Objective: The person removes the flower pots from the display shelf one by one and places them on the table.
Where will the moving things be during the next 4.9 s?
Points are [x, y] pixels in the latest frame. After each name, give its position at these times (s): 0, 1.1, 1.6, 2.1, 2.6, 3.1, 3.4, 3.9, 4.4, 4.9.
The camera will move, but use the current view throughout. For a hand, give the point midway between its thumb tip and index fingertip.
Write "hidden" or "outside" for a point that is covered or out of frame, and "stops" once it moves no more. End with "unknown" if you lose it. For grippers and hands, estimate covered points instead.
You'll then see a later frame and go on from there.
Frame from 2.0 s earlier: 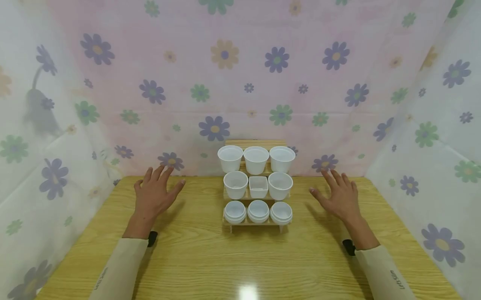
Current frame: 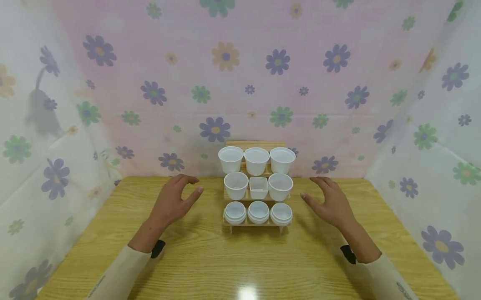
left hand: [195, 185] [204, 196] [206, 203] [209, 204] [210, 204] [218, 206] [222, 208] stops
right hand: [301, 187] [297, 196] [293, 202] [289, 206] [285, 209] [280, 213] [279, 212] [276, 214] stops

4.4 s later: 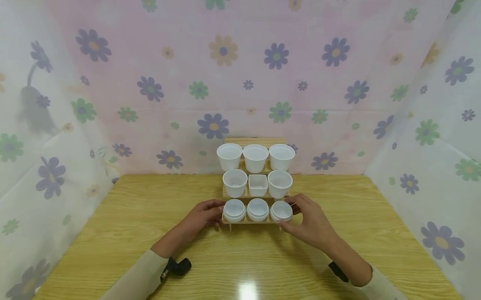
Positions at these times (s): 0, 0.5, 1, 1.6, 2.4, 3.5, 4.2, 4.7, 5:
small round white flower pot: [281, 212] [282, 213] [280, 217] [274, 223] [261, 234] [238, 242] [233, 242] stops
right hand: [276, 213] [276, 216] [275, 219] [269, 225] [255, 237] [232, 244] [227, 243] stops

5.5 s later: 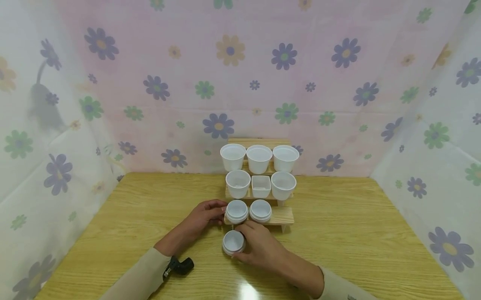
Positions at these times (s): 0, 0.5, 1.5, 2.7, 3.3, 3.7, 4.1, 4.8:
right hand: [229, 244] [229, 243] [241, 234] [258, 214] stops

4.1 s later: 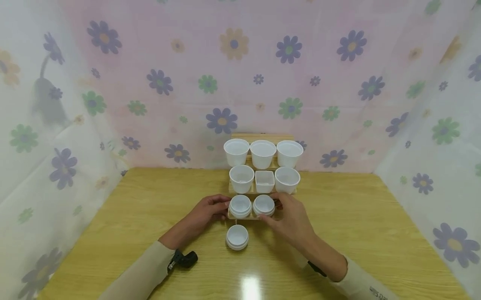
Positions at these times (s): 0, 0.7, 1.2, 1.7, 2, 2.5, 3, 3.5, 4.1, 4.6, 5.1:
small round white flower pot: [264, 206] [263, 208] [267, 210] [266, 215] [267, 217] [266, 223] [264, 229] [263, 232] [262, 235] stops
right hand: [259, 209] [259, 211] [262, 213] [262, 217] [262, 218] [261, 225] [260, 230] [259, 233] [257, 235] stops

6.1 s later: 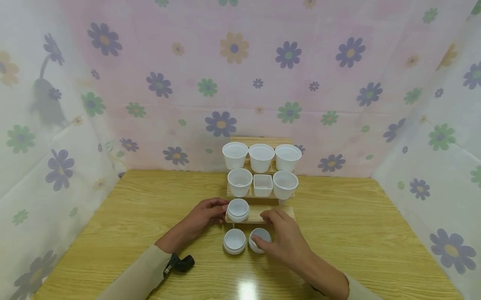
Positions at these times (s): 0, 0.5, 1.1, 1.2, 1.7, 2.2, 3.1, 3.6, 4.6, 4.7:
small round white flower pot: [238, 210] [238, 210] [238, 210] [238, 210] [238, 210] [238, 210] [239, 212] [239, 214] [250, 220] [251, 221]
right hand: [252, 228] [247, 220] [238, 215] [237, 214] [233, 213] [233, 212] [233, 214] [234, 216] [244, 223] [245, 223]

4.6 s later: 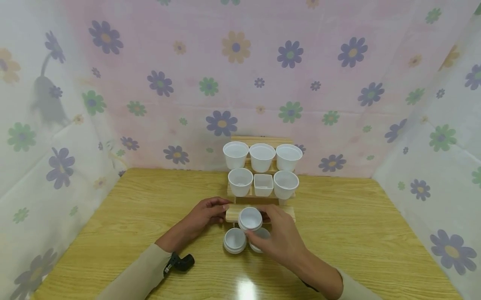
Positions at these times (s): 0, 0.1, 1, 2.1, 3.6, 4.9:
small round white flower pot: [250, 220] [251, 220] [264, 223] [274, 227] [286, 235] [285, 238]
right hand: [245, 223] [246, 223] [259, 226] [269, 229] [282, 237] [280, 239]

